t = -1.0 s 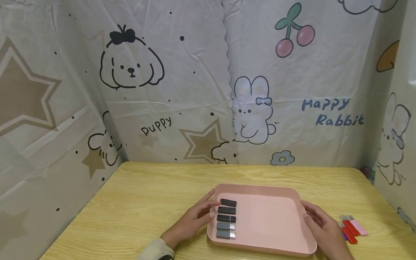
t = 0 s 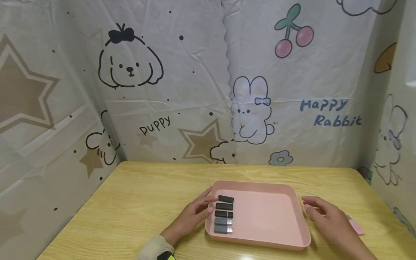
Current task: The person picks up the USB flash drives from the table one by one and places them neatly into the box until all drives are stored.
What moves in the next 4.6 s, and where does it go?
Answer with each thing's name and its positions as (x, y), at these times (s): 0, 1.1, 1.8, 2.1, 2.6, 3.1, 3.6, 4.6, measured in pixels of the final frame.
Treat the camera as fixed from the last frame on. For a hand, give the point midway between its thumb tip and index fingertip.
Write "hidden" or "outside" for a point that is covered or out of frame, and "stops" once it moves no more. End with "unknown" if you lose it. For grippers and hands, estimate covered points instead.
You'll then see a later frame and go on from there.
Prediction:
white USB flash drive: hidden (326, 227) (316, 229) (314, 229) (314, 229) (311, 217) (307, 212) (287, 221)
right hand: (293, 197) (313, 227) (308, 227) (304, 227) (302, 225) (297, 215) (292, 208) (273, 220)

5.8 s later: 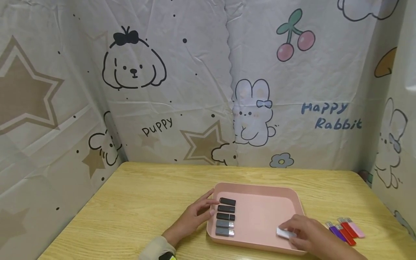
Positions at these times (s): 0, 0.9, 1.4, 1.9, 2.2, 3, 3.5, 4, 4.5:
right hand: (274, 232) (274, 234) (274, 234) (273, 233) (274, 233) (274, 233) (275, 231) (283, 222) (291, 209)

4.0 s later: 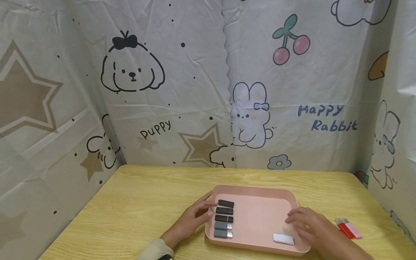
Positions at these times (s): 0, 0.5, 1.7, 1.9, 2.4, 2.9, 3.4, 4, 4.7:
purple USB flash drive: (333, 232) (333, 232) (333, 232) (334, 232) (329, 229) (324, 228) (321, 224) (314, 209) (298, 209)
right hand: (281, 223) (289, 210) (317, 219) (318, 223) (314, 224) (312, 225) (307, 221) (298, 204) (284, 206)

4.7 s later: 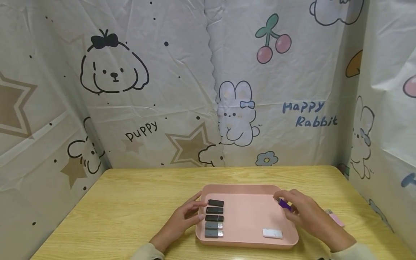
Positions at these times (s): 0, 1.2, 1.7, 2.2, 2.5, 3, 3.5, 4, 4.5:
purple USB flash drive: (284, 204) (274, 219) (273, 223) (272, 225) stops
right hand: (271, 202) (263, 218) (263, 222) (263, 222) (263, 221) (260, 222) (260, 225) stops

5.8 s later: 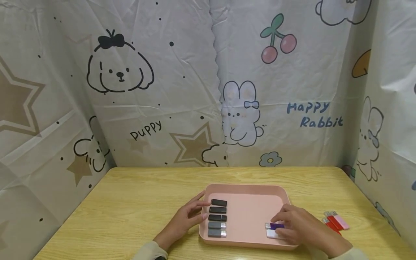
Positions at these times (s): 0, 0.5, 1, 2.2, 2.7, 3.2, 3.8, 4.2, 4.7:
red USB flash drive: (333, 227) (333, 227) (333, 227) (333, 227) (329, 225) (325, 225) (319, 224) (314, 221) (311, 220)
right hand: (265, 225) (273, 214) (286, 209) (318, 221) (318, 222) (313, 223) (307, 220) (302, 216) (299, 216)

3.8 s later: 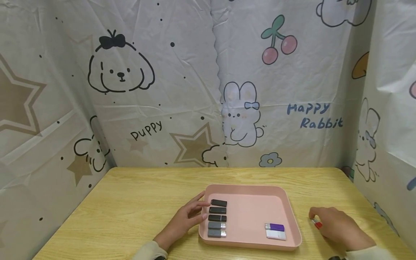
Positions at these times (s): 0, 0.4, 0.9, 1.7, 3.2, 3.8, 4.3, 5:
red USB flash drive: (318, 225) (313, 222) (311, 221) (303, 216) (283, 212) (279, 214) (276, 215) (274, 217)
right hand: (307, 220) (301, 217) (299, 216) (290, 212) (268, 209) (265, 211) (264, 214) (265, 217)

